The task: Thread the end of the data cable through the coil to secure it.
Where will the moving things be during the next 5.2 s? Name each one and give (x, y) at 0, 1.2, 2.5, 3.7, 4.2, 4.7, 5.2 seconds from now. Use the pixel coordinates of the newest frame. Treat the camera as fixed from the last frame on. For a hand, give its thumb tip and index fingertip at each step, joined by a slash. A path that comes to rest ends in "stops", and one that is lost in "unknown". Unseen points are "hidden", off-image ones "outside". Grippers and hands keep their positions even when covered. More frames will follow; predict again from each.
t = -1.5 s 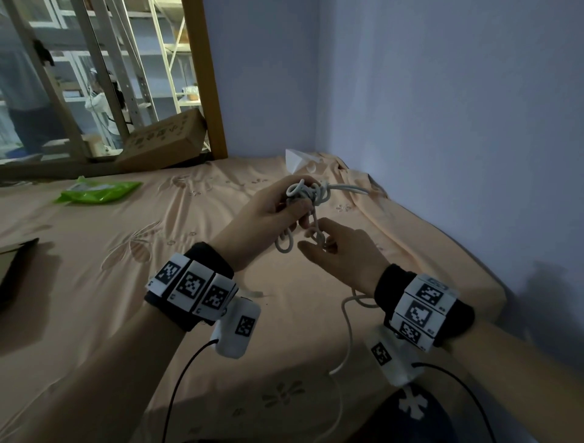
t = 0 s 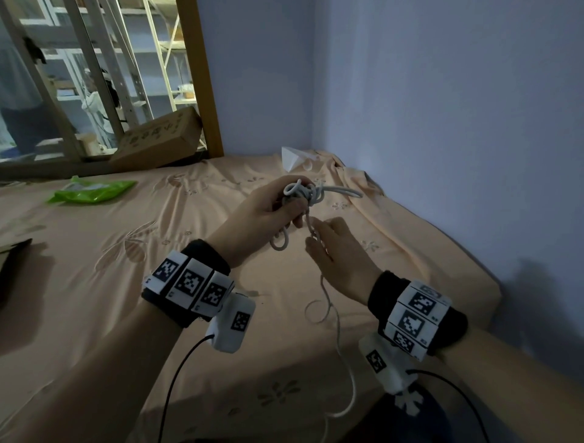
white data cable: (304, 194) (286, 157) (300, 185) (285, 188) (299, 250) (315, 264) (304, 221)
left hand: (300, 200)/(312, 187) (279, 162)/(291, 154) (295, 194)/(307, 181) (281, 196)/(292, 184) (295, 253)/(308, 249) (314, 253)/(317, 258) (288, 212)/(300, 217)
right hand: (310, 237)/(304, 227) (302, 278)/(278, 258) (285, 243)/(291, 259) (288, 259)/(291, 264) (304, 233)/(306, 232) (317, 224)/(318, 222) (310, 252)/(303, 242)

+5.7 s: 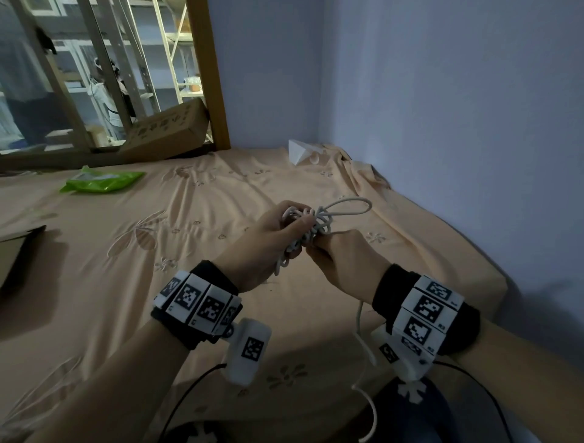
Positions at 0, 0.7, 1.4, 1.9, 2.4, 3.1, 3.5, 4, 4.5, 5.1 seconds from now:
white data cable: (316, 222) (283, 194) (279, 198) (280, 210) (315, 276) (324, 249) (306, 220) (300, 232) (328, 267) (339, 242)
left hand: (309, 214)/(314, 218) (277, 188)/(280, 194) (275, 194)/(275, 197) (279, 206)/(278, 207) (311, 263)/(315, 270) (314, 231)/(334, 228) (294, 202)/(305, 213) (304, 224)/(301, 226) (328, 270)/(322, 272) (331, 244)/(347, 206)
right hand: (308, 246)/(314, 255) (296, 278)/(310, 284) (294, 263)/(324, 279) (320, 255)/(311, 259) (316, 217)/(313, 219) (311, 231)/(314, 235) (312, 243)/(318, 263) (309, 263)/(331, 275) (326, 202)/(341, 212) (323, 205)/(330, 221)

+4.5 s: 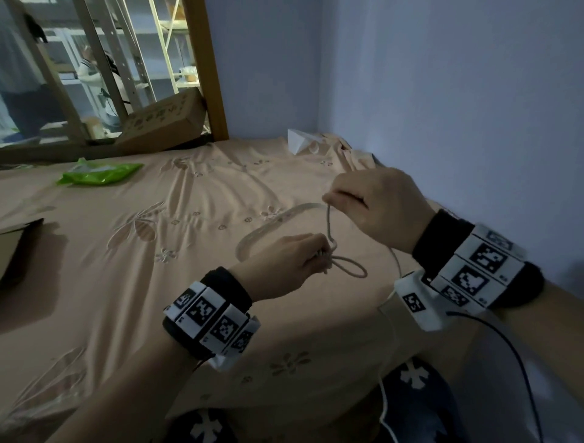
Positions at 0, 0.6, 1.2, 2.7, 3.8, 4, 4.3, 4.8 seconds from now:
white data cable: (330, 255) (342, 229) (319, 230) (317, 264) (305, 229) (300, 231) (302, 237) (319, 273)
left hand: (330, 258)/(323, 260) (333, 230)/(350, 192) (326, 238)/(329, 210) (319, 276)/(315, 241) (308, 235)/(316, 218) (304, 236)/(309, 223) (304, 242)/(309, 229) (321, 273)/(325, 272)
right hand: (328, 188)/(343, 199) (324, 192)/(332, 208) (324, 242)/(325, 245) (315, 228)/(328, 229) (308, 272)/(317, 281) (308, 273)/(315, 285) (308, 278)/(329, 288) (307, 233)/(308, 238)

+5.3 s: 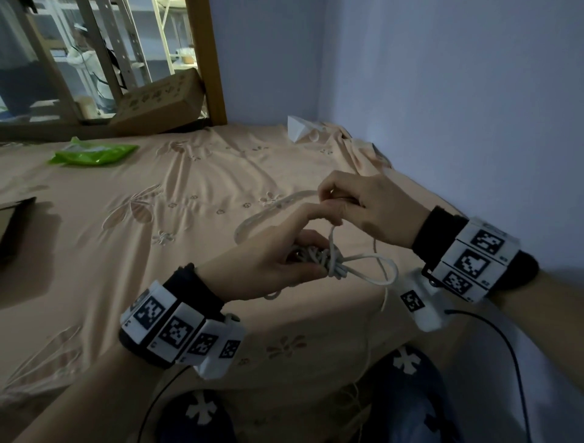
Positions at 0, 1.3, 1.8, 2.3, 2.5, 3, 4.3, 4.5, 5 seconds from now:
white data cable: (328, 260) (297, 217) (319, 242) (338, 254) (343, 245) (312, 220) (334, 245) (338, 244) (314, 210)
left hand: (323, 264)/(333, 229) (297, 217)/(296, 208) (319, 243)/(320, 227) (334, 259)/(331, 214) (343, 248)/(345, 213) (310, 218)/(311, 207) (335, 250)/(319, 209) (343, 258)/(335, 208) (315, 217)/(316, 196)
right hand: (322, 202)/(324, 202) (301, 264)/(314, 269) (319, 185)/(318, 194) (334, 201)/(343, 211) (335, 219)/(342, 232) (311, 261)/(339, 276) (331, 186)/(332, 191) (329, 199)/(339, 209) (314, 244)/(335, 257)

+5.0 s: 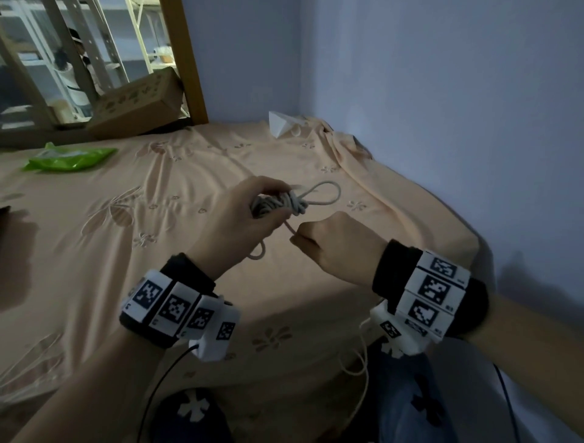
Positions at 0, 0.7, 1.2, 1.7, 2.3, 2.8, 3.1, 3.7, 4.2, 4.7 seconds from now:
white data cable: (287, 203) (301, 229) (322, 228) (313, 211) (288, 196) (293, 231) (303, 240) (300, 196) (286, 202) (294, 231)
left hand: (290, 210)/(289, 189) (301, 236)/(305, 218) (320, 241)/(298, 194) (313, 218)/(315, 194) (292, 198)/(292, 179) (290, 228)/(305, 224) (298, 239)/(293, 195) (292, 204)/(295, 180) (288, 218)/(285, 182) (291, 240)/(293, 219)
right hand: (290, 236)/(311, 248) (296, 186)/(317, 201) (296, 183)/(318, 199) (320, 200)/(307, 207) (291, 229)/(301, 237) (290, 188)/(296, 199) (288, 194)/(304, 200) (300, 205)/(309, 222) (293, 231)/(298, 239) (287, 202)/(299, 206)

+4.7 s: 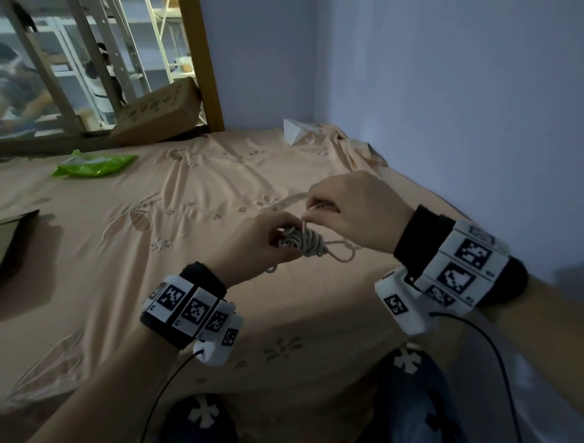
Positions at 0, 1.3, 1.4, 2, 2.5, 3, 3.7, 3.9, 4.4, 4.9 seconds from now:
white data cable: (308, 241) (295, 199) (293, 204) (303, 234) (306, 203) (281, 205) (300, 244) (304, 229) (299, 203) (289, 204)
left hand: (304, 250)/(306, 229) (286, 209)/(282, 189) (286, 211)/(282, 193) (292, 235)/(299, 217) (287, 208)/(290, 191) (270, 211)/(267, 194) (284, 244)/(291, 228) (288, 229)/(294, 216) (277, 206)/(283, 193) (279, 208)/(276, 190)
right hand: (301, 213)/(312, 217) (291, 231)/(300, 238) (291, 238)/(303, 242) (301, 193)/(317, 195) (316, 212)/(315, 222) (280, 247)/(298, 251) (300, 205)/(325, 211) (303, 195)/(329, 216) (306, 211)/(306, 231) (297, 233)/(312, 243)

